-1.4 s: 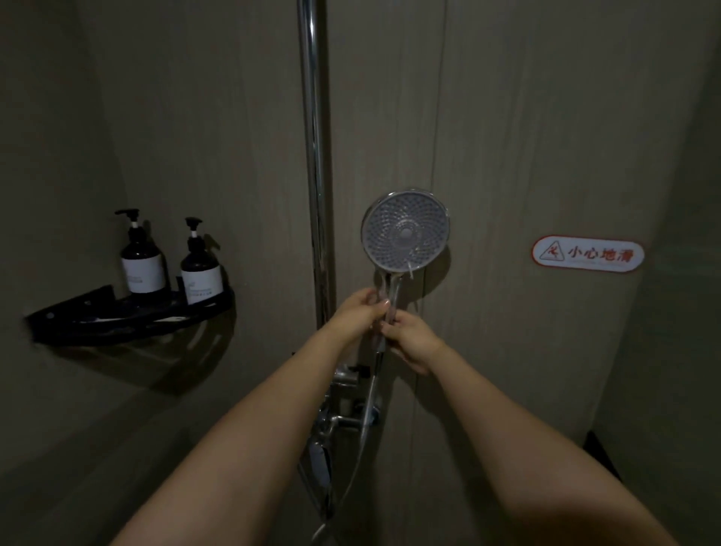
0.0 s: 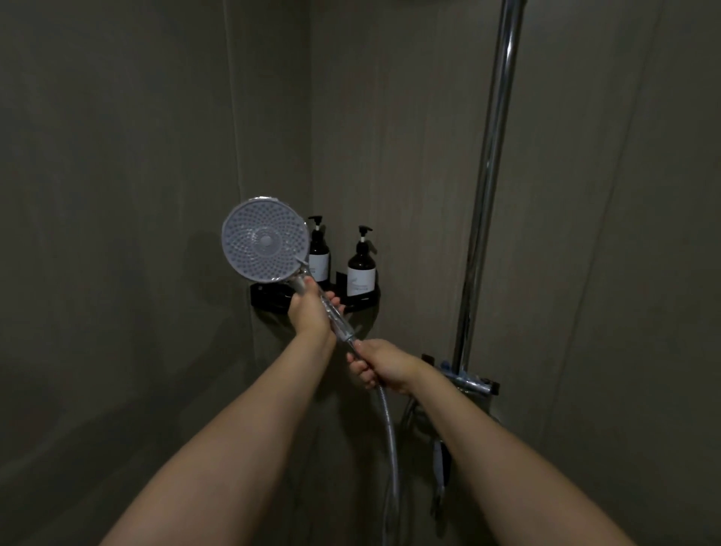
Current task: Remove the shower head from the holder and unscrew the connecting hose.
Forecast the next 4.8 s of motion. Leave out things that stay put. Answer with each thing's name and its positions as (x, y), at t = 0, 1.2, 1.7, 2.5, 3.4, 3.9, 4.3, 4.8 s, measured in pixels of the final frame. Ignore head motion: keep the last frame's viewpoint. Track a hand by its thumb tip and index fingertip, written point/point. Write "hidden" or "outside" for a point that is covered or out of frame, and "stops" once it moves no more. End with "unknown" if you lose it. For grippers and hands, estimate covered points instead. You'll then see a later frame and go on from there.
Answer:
chrome handheld shower head: (276, 253) (304, 246) (298, 244) (306, 253) (304, 255) (312, 250) stops
left hand: (311, 279)/(322, 285) (338, 278)/(342, 278) (334, 275)/(339, 277) (341, 284)/(345, 285) (341, 284)/(347, 286) stops
right hand: (353, 339)/(350, 357) (364, 351)/(356, 355) (370, 339)/(363, 342) (373, 347)/(361, 353) (369, 341)/(358, 351) (369, 353)/(367, 359) (370, 348)/(362, 353) (368, 352)/(359, 359)

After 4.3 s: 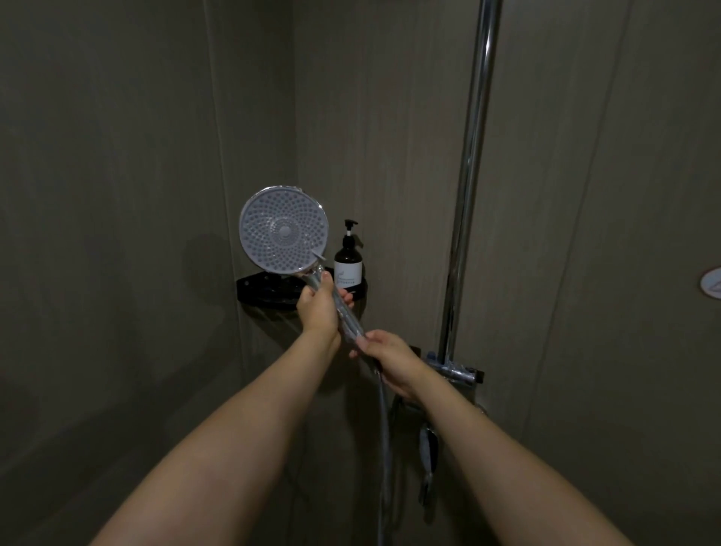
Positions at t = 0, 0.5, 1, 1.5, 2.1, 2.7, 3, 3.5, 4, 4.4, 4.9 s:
flexible metal shower hose: (385, 450) (384, 448) (383, 447) (382, 447) (385, 447) (386, 449) (389, 450) (389, 453) (389, 457) (389, 460) (390, 465)
right hand: (356, 339)/(348, 344) (355, 343)/(345, 350) (348, 342)/(346, 352) (352, 347)/(348, 354) (354, 347)/(346, 353) (357, 343)/(348, 352) (361, 343)/(350, 352) (362, 347)/(353, 354) (358, 349)/(352, 356) (361, 347)/(352, 356) (370, 353)/(368, 350)

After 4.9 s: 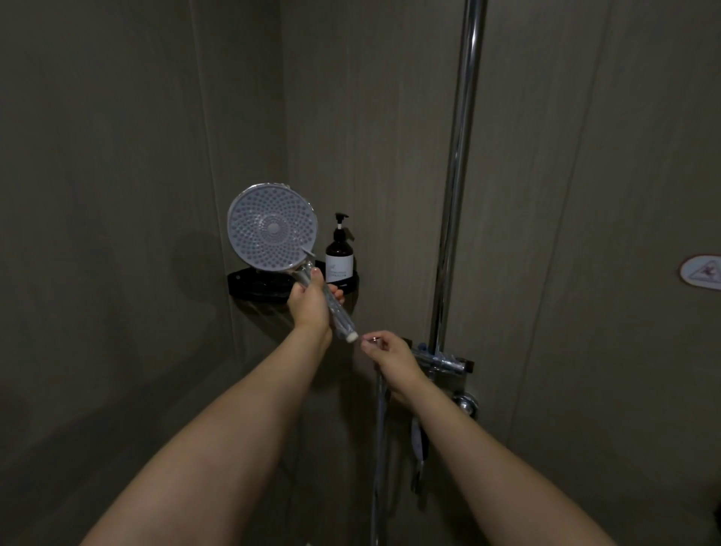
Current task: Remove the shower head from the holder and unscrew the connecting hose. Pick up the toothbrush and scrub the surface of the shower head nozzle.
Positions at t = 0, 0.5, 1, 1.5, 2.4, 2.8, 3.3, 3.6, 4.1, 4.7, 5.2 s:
chrome handheld shower head: (283, 242) (286, 245) (330, 242) (344, 256) (354, 259) (352, 265) (342, 262) (306, 235) (231, 199) (223, 202) (256, 212)
flexible metal shower hose: (379, 450) (410, 435) (427, 439) (452, 439) (449, 424) (452, 426) (457, 431) (386, 435) stops
white toothbrush: hidden hidden hidden (304, 295) (304, 295) (304, 295) (304, 295) (304, 295) (304, 295) (290, 296) (322, 228)
left hand: (318, 272)/(324, 274) (314, 278)/(320, 280) (342, 282)/(348, 286) (357, 294)/(363, 296) (363, 294)/(369, 299) (364, 297)/(367, 301) (359, 292)/(364, 295) (326, 265)/(334, 268) (253, 230)/(257, 238) (240, 232)/(244, 237) (272, 246)/(272, 249)
right hand: (360, 344)/(358, 341) (430, 290)/(424, 295) (430, 325)/(426, 317) (475, 365)/(476, 365) (461, 348)/(461, 336) (455, 358)/(456, 358) (451, 364)/(451, 367) (371, 315)/(376, 324) (295, 272)/(305, 273) (292, 287)/(296, 285) (321, 239)/(314, 248)

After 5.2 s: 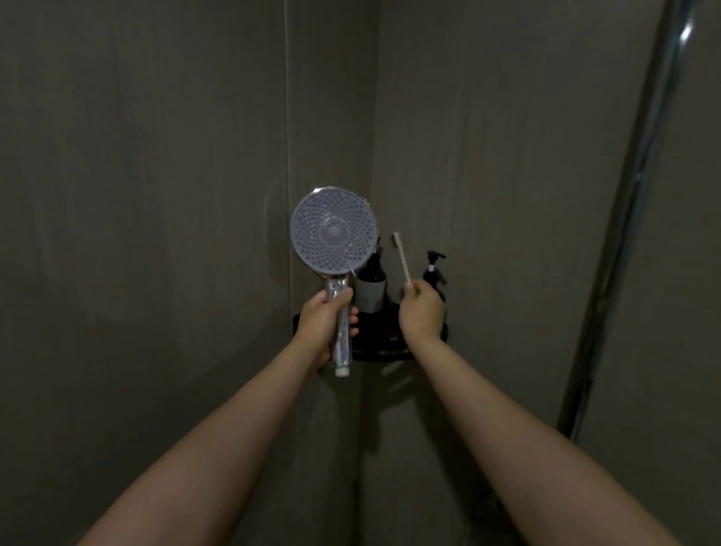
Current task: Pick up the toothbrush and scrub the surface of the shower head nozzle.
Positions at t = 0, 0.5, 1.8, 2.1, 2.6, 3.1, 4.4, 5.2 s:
chrome handheld shower head: (335, 249) (440, 386) (423, 378) (421, 379) (414, 378) (411, 377) (416, 371) (394, 375)
white toothbrush: (404, 266) (425, 341) (452, 338) (423, 353) (450, 319) (425, 351) (420, 356) (429, 371)
left hand: (350, 291)/(350, 296) (436, 439)/(434, 451) (415, 431)/(414, 446) (414, 431)/(413, 445) (407, 427)/(406, 443) (407, 426)/(405, 442) (410, 421)/(410, 439) (392, 424)/(389, 444)
right hand: (410, 285)/(401, 297) (458, 363)/(464, 402) (484, 377)/(478, 394) (472, 387)/(466, 398) (492, 358)/(484, 377) (476, 393)/(468, 403) (473, 391)/(466, 404) (484, 407)/(477, 425)

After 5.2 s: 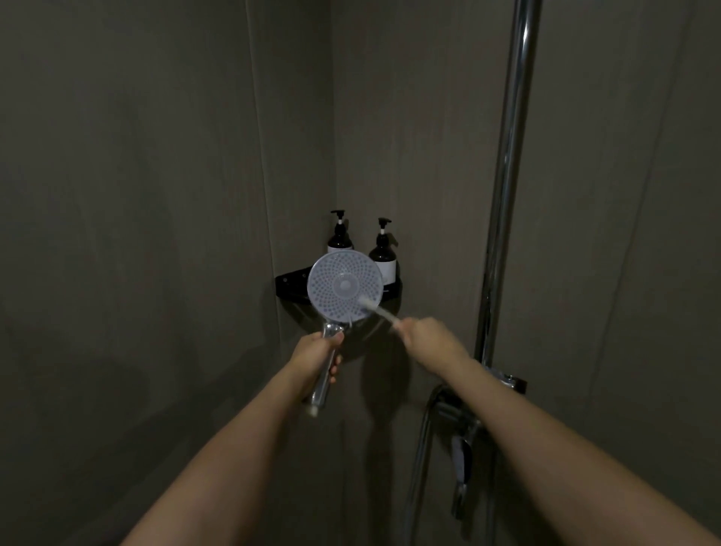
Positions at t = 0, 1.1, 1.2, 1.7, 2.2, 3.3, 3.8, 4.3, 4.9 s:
chrome handheld shower head: (341, 301) (349, 307) (350, 308) (357, 307) (356, 310) (336, 303) (339, 301) (341, 300) (343, 305)
white toothbrush: (384, 313) (390, 278) (358, 320) (370, 300) (386, 259) (373, 256) (350, 307) (362, 324) (373, 326)
right hand: (404, 318)/(404, 334) (396, 300)/(392, 314) (381, 315)/(376, 329) (385, 303)/(380, 313) (388, 278)/(388, 295) (384, 283)/(378, 287) (369, 310)/(366, 325) (380, 320)/(387, 345) (386, 328)/(388, 346)

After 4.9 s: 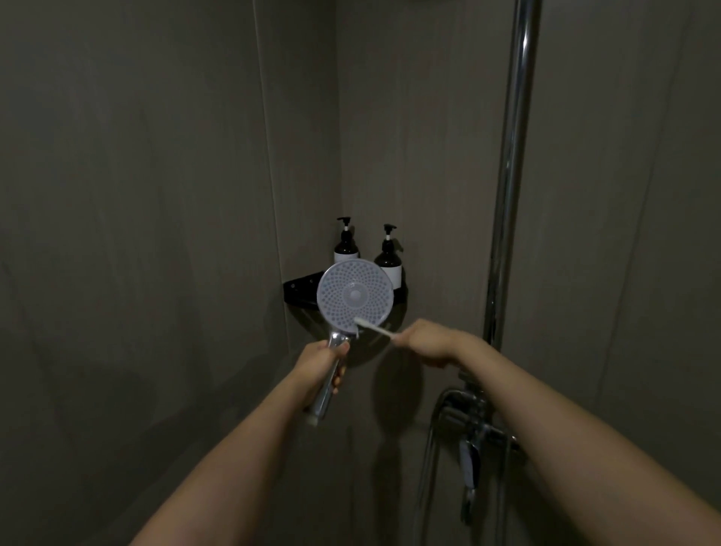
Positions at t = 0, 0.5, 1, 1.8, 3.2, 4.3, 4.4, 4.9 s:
chrome handheld shower head: (350, 310) (358, 311) (344, 297) (335, 291) (320, 281) (339, 285) (336, 282) (319, 290)
white toothbrush: (380, 330) (392, 339) (371, 343) (357, 367) (386, 386) (363, 317) (359, 365) (372, 396)
left hand: (348, 344)/(344, 355) (355, 346)/(351, 356) (315, 309)/(358, 335) (321, 315)/(353, 334) (318, 309)/(339, 326) (310, 303)/(355, 326) (307, 300)/(352, 325) (325, 313)/(339, 327)
right hand: (392, 332)/(394, 350) (404, 339)/(412, 358) (382, 338)/(394, 366) (372, 367)/(396, 379) (396, 378)/(418, 389) (371, 325)/(390, 341) (371, 361)/(393, 370) (387, 388)/(400, 417)

